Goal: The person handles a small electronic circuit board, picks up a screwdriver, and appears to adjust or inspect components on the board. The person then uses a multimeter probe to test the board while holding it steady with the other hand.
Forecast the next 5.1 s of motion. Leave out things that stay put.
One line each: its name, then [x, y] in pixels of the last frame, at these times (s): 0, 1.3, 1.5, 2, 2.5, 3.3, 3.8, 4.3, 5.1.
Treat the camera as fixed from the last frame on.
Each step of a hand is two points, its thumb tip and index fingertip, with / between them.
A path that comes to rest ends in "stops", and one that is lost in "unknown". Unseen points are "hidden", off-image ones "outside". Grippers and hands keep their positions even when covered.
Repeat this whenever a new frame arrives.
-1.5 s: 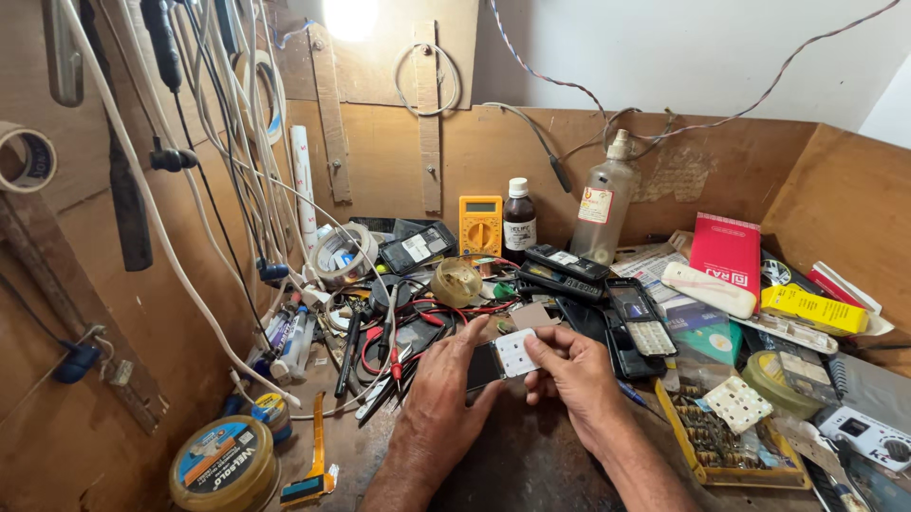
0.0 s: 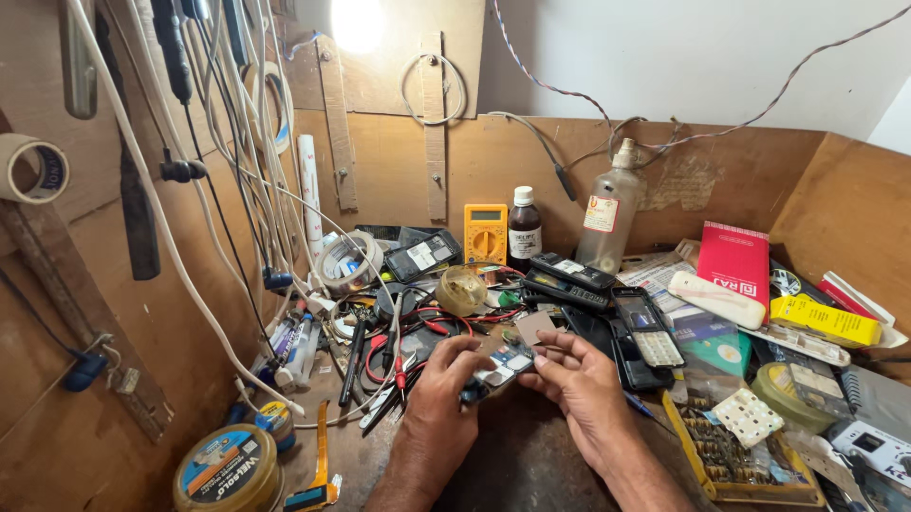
phone circuit board: [498, 371] [500, 376] [490, 358] [497, 371] [500, 374] [488, 383] [483, 395] stops
left hand: [470, 396]/[488, 366] [494, 376]/[490, 351] [483, 360]/[467, 344] [440, 335]/[462, 319] [454, 344]/[469, 316] [451, 347]/[468, 325] [446, 349]/[473, 343] [452, 354]/[465, 340] [454, 352]/[468, 335]
right hand: [540, 357]/[537, 337] [533, 348]/[538, 330] [512, 367]/[519, 345] [525, 372]/[509, 359] [525, 373]/[509, 362] [493, 369]/[496, 358] [489, 375]/[492, 361] [489, 380]/[490, 369] [485, 379]/[492, 372]

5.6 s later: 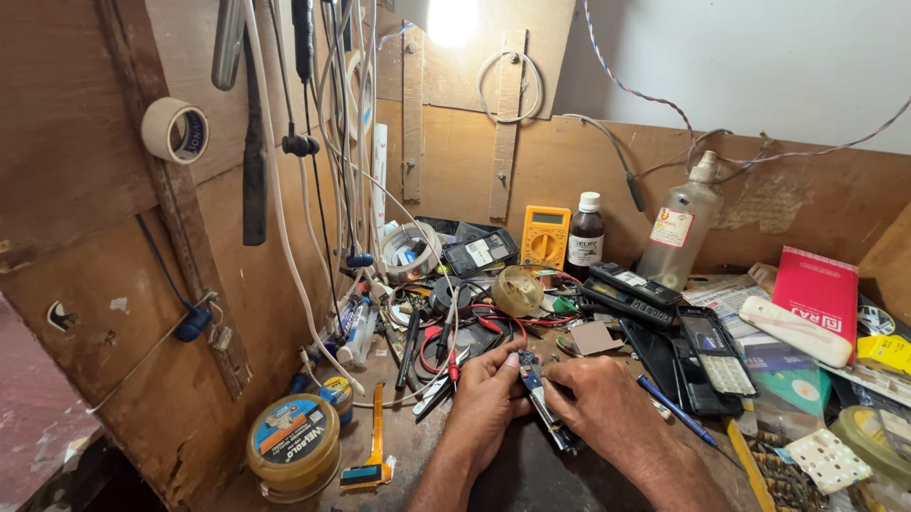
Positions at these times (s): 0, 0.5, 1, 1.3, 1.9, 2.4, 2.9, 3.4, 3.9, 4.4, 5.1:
phone circuit board: [545, 401] [546, 402] [544, 394] [538, 391] [527, 381] [540, 377] [547, 378] [560, 379] stops
left hand: [512, 355]/[527, 340] [513, 358]/[526, 341] [500, 351]/[520, 342] [495, 348]/[514, 337] [523, 368]/[506, 333] [572, 387]/[525, 330] [572, 396]/[524, 329] [572, 406]/[542, 339] [559, 400]/[532, 349] [560, 400]/[529, 350] [569, 395]/[540, 350]
right hand: [544, 389]/[544, 374] [543, 392]/[544, 376] [578, 368]/[569, 368] [551, 395]/[548, 370] [647, 348]/[644, 343] [603, 372]/[607, 365] [602, 373]/[606, 367] [593, 379]/[596, 377] [581, 391]/[588, 389] [578, 392]/[589, 388] [744, 347]/[759, 363]

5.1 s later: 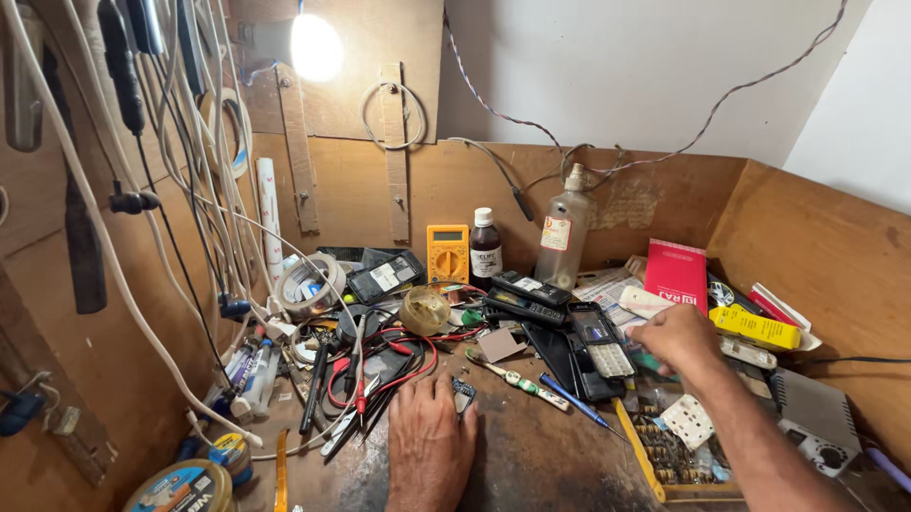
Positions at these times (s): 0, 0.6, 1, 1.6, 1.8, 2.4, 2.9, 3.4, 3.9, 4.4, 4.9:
white and yellow blade tool: hidden hidden [649, 309] [497, 379] [513, 377] [511, 373] [495, 365] [492, 369] [487, 371] [492, 374] [493, 378]
left hand: [474, 407]/[444, 368] [468, 407]/[441, 376] [470, 412]/[439, 371] [459, 418]/[427, 388] [458, 422]/[427, 392] [464, 381]/[446, 354] [458, 387]/[436, 340] stops
right hand: [630, 332]/[644, 344] [625, 345]/[634, 350] [669, 294]/[671, 295] [499, 383]/[509, 385] [513, 376]/[516, 382] [509, 375]/[513, 372] [486, 363]/[493, 356] [485, 370]/[492, 364] [479, 371]/[491, 360] [482, 370]/[479, 370] [479, 372]/[485, 368]

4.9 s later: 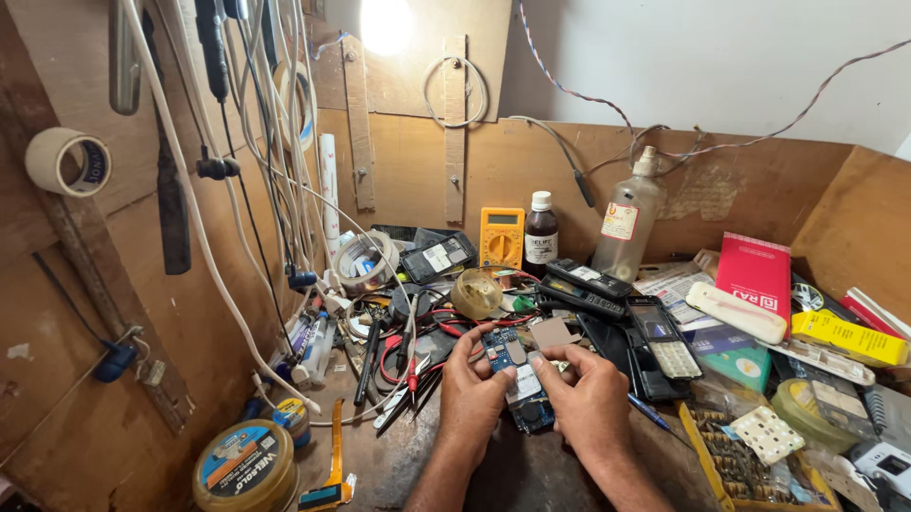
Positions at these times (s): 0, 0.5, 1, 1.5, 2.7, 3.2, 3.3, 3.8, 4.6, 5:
phone circuit board: [518, 380] [516, 378] [518, 376] [524, 383] [519, 381] [510, 381] [501, 373] [499, 368] [518, 375] [513, 381]
white and yellow blade tool: [549, 366] [546, 367] [558, 391] [550, 359] [564, 386] [561, 379] [558, 370] [558, 378] [558, 390] [547, 394]
left hand: [512, 371]/[494, 325] [512, 373]/[496, 323] [511, 369]/[493, 321] [518, 377]/[503, 322] [512, 373]/[495, 323] [496, 359]/[483, 334] [486, 355]/[479, 336] [465, 345]/[474, 334] [478, 333]/[481, 324] [478, 340]/[479, 327]
right hand: [535, 359]/[540, 355] [533, 360]/[536, 361] [543, 352]/[538, 351] [541, 347]/[542, 334] [551, 353]/[547, 345] [545, 374]/[558, 373] [545, 366]/[558, 362] [503, 400]/[520, 356] [526, 386]/[538, 361] [557, 361]/[561, 361]

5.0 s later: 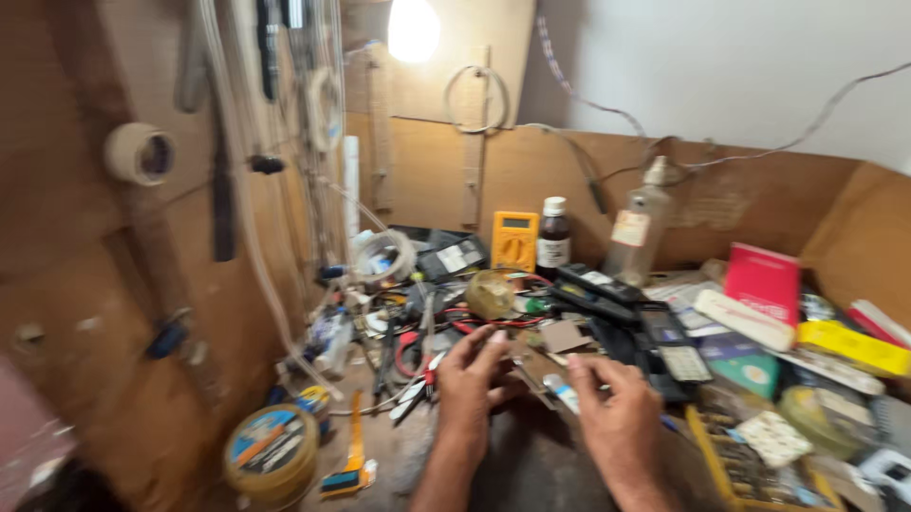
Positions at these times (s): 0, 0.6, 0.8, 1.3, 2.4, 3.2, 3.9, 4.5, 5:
phone circuit board: [530, 380] [544, 381] [543, 376] [542, 370] [553, 381] stops
white and yellow blade tool: [564, 394] [573, 399] [576, 400] [585, 405] stops
left hand: [497, 338]/[497, 327] [516, 341]/[510, 333] [521, 342]/[515, 333] [514, 364]/[518, 339] [530, 341]/[520, 334] [529, 340]/[517, 329] [526, 343]/[514, 331] [527, 348]/[515, 337] [522, 347]/[507, 334]
right hand: [575, 362]/[578, 363] [561, 374]/[571, 363] [550, 363]/[563, 347] [437, 406]/[436, 404] [444, 405]/[431, 397] [442, 412]/[422, 403] [431, 423]/[421, 402] [433, 408]/[422, 398] [411, 370]/[361, 345]

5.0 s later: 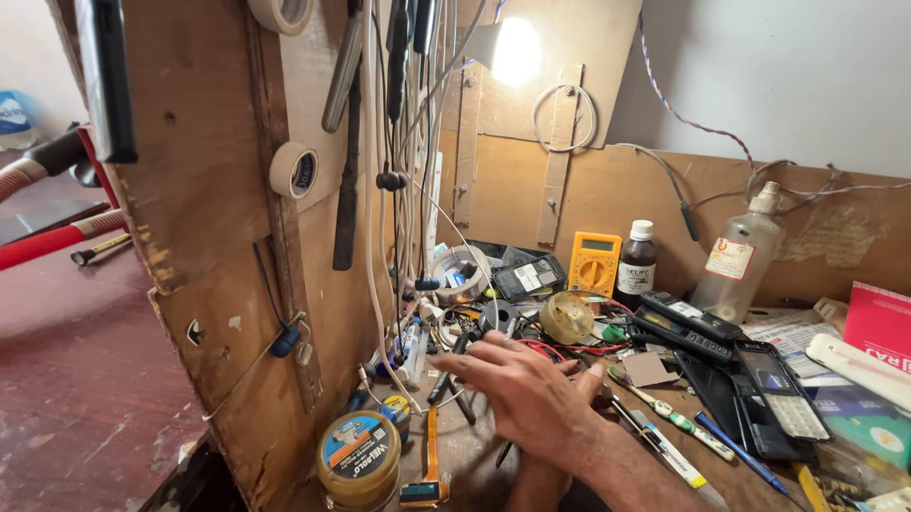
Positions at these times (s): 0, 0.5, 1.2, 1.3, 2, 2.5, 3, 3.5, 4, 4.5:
metal tweezers: hidden [505, 361] [506, 350] [500, 351] hidden hidden hidden [492, 328] [711, 350] [687, 388]
left hand: [594, 376]/[576, 360] [586, 381]/[582, 379] [591, 379]/[587, 374] [602, 376]/[581, 360] [606, 377]/[591, 364] [604, 374]/[584, 363] [602, 375]/[586, 360] [604, 372]/[587, 364] [590, 369]/[578, 359] [609, 369]/[609, 350]
right hand: [487, 390]/[439, 361] [503, 340]/[491, 328] [524, 307]/[518, 309] [511, 313]/[516, 310] [511, 398]/[496, 388] [482, 370]/[471, 358] [471, 387]/[467, 374] [486, 338]/[489, 337] [703, 339]/[697, 345] [708, 400]/[697, 385]

